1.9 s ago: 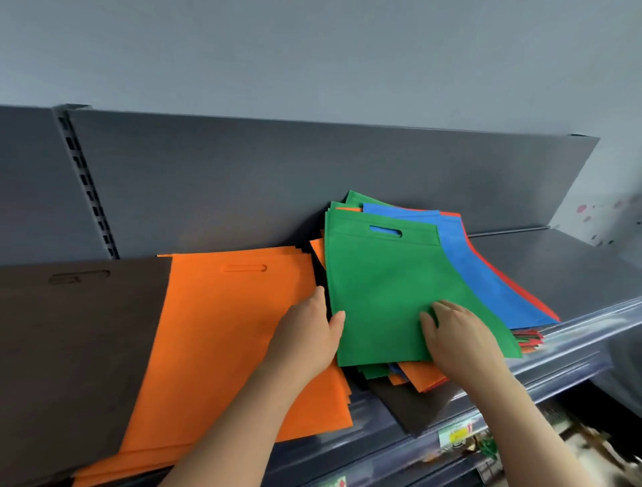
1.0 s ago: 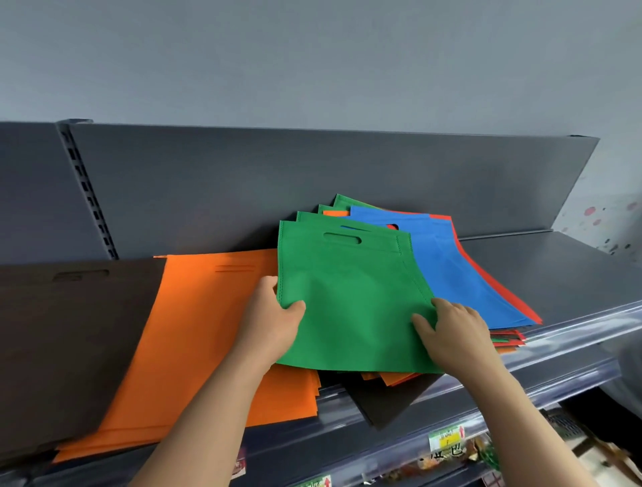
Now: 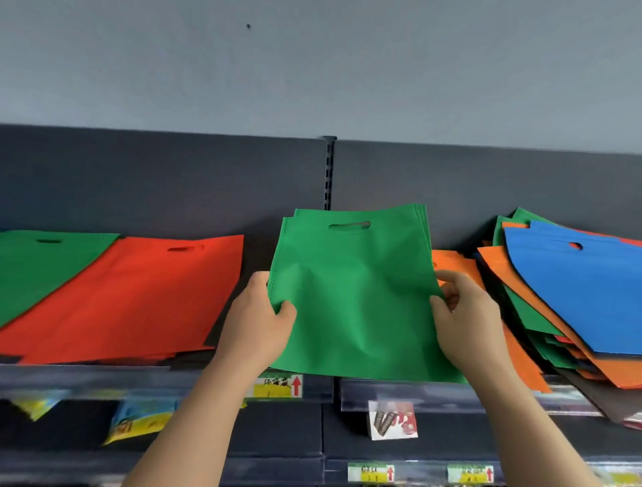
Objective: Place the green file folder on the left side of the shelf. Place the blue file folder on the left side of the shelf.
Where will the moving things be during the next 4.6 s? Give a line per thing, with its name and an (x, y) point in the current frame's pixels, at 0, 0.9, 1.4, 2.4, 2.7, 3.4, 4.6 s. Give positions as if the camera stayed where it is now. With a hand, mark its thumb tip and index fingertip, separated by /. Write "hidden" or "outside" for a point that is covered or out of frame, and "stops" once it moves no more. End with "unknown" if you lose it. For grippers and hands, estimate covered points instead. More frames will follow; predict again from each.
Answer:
green bag-style folders: (356, 296) (87, 300) outside outside stops
left hand: (287, 299)/(283, 279) outside outside outside (13, 295)/(27, 276) (272, 330)/(274, 309) (560, 304)/(537, 303)
right hand: (436, 297)/(435, 270) (186, 278)/(183, 256) (63, 282)/(72, 262) (48, 296)/(63, 287) (110, 323)/(124, 303) (366, 363)/(373, 350) outside

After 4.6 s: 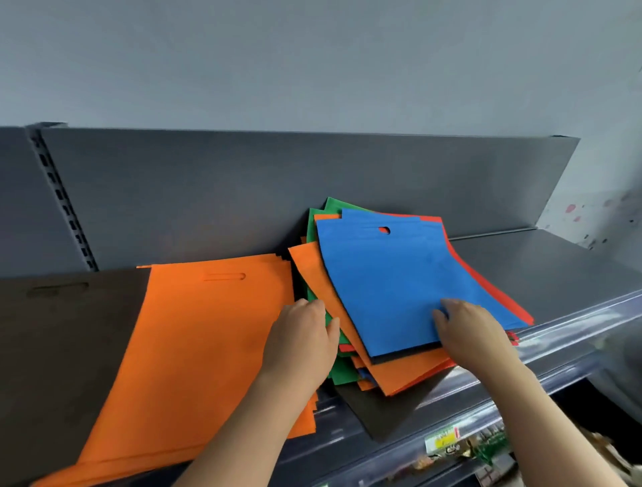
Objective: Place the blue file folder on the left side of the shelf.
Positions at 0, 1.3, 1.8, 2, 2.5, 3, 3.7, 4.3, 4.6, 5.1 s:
blue bag-style folders: (396, 281) (366, 296) (240, 324) (110, 354) outside outside hidden hidden hidden hidden
left hand: (337, 310)/(323, 310) (297, 308)/(278, 280) (177, 334)/(160, 307) (48, 369)/(45, 335) outside outside unknown
right hand: (443, 311)/(452, 327) (424, 304)/(425, 274) (342, 307)/(333, 276) (266, 321)/(260, 285) (55, 369)/(54, 326) outside outside outside outside unknown

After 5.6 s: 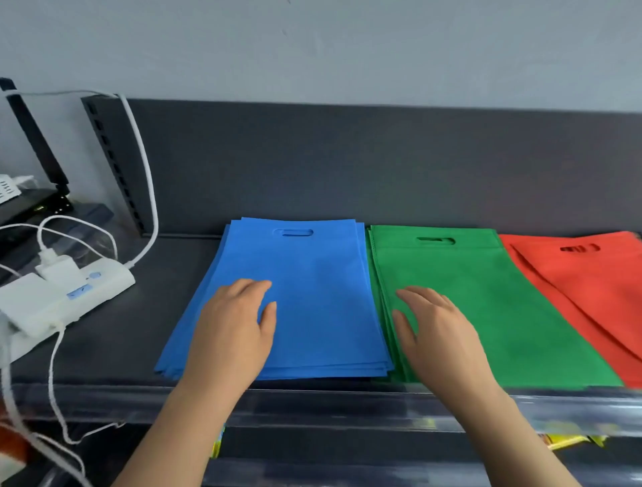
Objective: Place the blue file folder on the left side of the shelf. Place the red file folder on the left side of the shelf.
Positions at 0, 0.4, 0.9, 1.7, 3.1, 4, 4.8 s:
left hand: (271, 304)/(266, 281) (412, 322)/(402, 296) outside outside outside outside outside
right hand: (395, 317)/(398, 300) (519, 362)/(528, 337) outside outside outside outside outside

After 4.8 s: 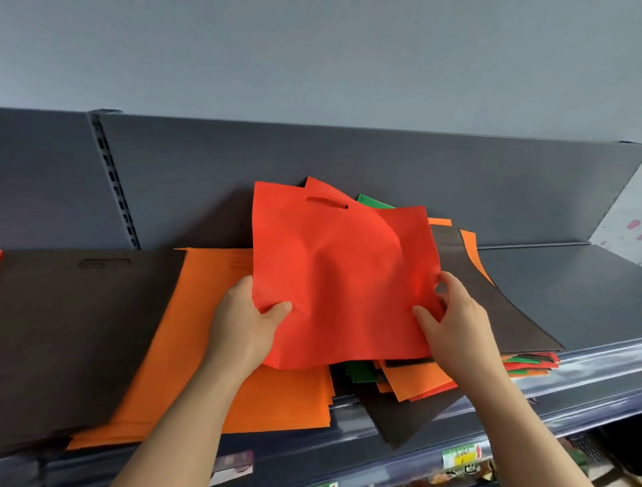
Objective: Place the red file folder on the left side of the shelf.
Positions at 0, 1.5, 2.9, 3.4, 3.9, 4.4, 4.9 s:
red bag-style folders: (341, 281) outside outside outside outside outside outside
left hand: (289, 298)/(278, 283) outside outside outside outside outside outside/(4, 306)
right hand: (418, 307)/(429, 274) outside outside outside outside outside (128, 377)/(165, 334)

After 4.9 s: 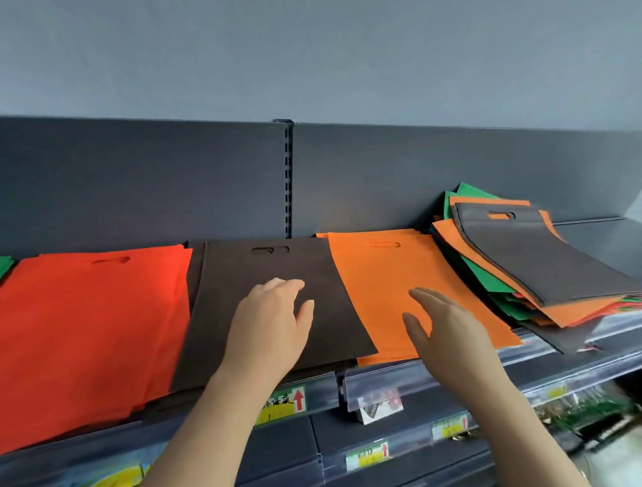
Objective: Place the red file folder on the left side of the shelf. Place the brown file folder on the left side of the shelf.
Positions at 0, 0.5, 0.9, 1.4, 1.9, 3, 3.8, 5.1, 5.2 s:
brown bag-style folders: (537, 256) (537, 256) (537, 256) (521, 258) (500, 257) (473, 267) (309, 290) (242, 310) (242, 310)
left hand: (312, 291)/(304, 267) (410, 271)/(401, 252) (476, 264)/(463, 256) (497, 265)/(467, 239) (487, 263)/(453, 238) (477, 256)/(460, 225) (270, 288)/(236, 251) (385, 271)/(370, 251) (415, 270)/(399, 251)
right hand: (404, 311)/(409, 284) (483, 296)/(484, 278) (567, 272)/(564, 277) (557, 280)/(541, 272) (571, 276)/(563, 269) (554, 276)/(558, 271) (387, 286)/(390, 255) (471, 283)/(474, 268) (500, 281)/(502, 267)

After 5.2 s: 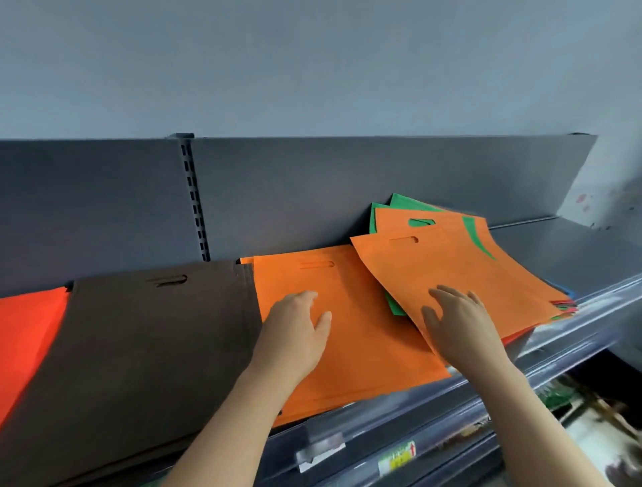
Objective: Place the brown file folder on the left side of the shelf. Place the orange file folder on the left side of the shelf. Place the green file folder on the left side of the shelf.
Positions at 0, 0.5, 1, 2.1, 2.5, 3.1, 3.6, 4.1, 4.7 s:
orange bag-style folders: (446, 281) (418, 290) (409, 293) (311, 322) (306, 326) (333, 324) (339, 318) stops
green bag-style folders: (475, 235) (475, 235) (475, 235) (427, 261) (436, 260) (477, 267) (490, 264) (471, 269) (471, 268)
left hand: (329, 303)/(315, 280) (401, 281)/(368, 261) (411, 282)/(393, 273) (273, 311)/(265, 310) (263, 324)/(248, 317) (296, 332)/(278, 313) (389, 287)/(374, 266) (429, 275)/(412, 273) (421, 267)/(413, 263)
right hand: (424, 305)/(428, 288) (466, 293)/(457, 302) (486, 289)/(489, 284) (420, 294)/(422, 292) (407, 301)/(408, 289) (419, 308)/(419, 288) (471, 295)/(469, 275) (495, 289)/(491, 290) (512, 282)/(508, 256)

